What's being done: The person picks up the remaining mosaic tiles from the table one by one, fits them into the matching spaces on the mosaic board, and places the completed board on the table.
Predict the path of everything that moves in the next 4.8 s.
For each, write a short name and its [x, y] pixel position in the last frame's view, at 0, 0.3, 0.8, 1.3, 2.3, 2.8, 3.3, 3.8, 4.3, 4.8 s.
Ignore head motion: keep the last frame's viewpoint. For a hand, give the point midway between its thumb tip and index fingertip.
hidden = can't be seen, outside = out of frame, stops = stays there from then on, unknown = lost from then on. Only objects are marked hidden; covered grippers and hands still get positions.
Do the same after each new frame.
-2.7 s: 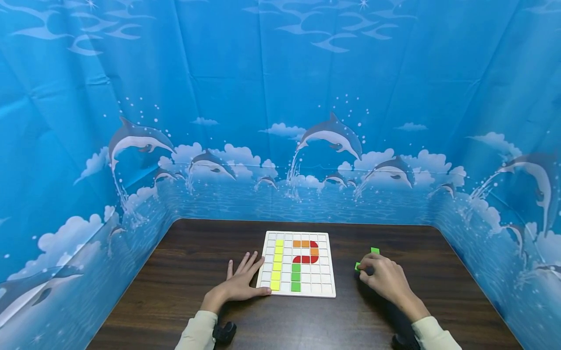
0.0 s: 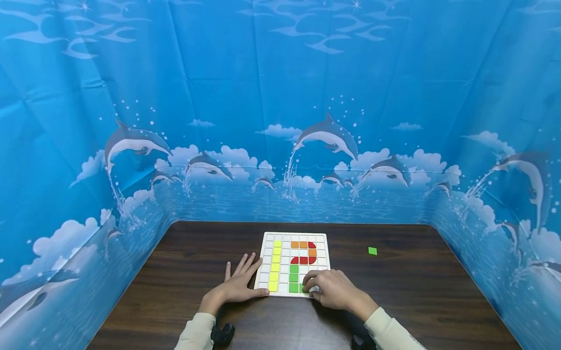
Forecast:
green square mosaic tile: [373, 251] [373, 251] [373, 251] [373, 251] [372, 251] [372, 254] [372, 255] [371, 256] [362, 258] [350, 264]
right hand: [300, 295] [299, 296] [305, 288] [329, 274] [367, 257] [366, 259] [366, 260] [366, 260] [358, 263] [346, 268]

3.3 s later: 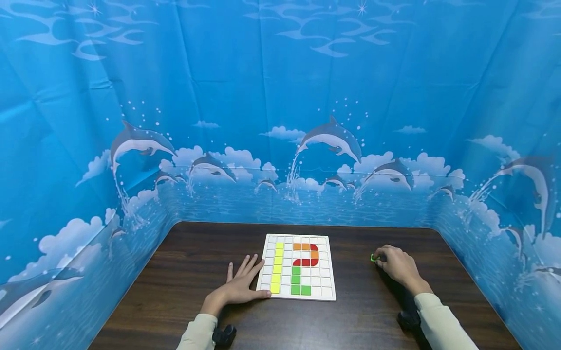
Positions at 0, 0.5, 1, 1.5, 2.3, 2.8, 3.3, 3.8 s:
green square mosaic tile: [374, 258] [374, 259] [364, 260] [353, 266] [333, 273] [324, 277] [316, 285] [315, 290]
right hand: [369, 263] [369, 263] [361, 266] [348, 271] [328, 278] [319, 282] [310, 290] [309, 296]

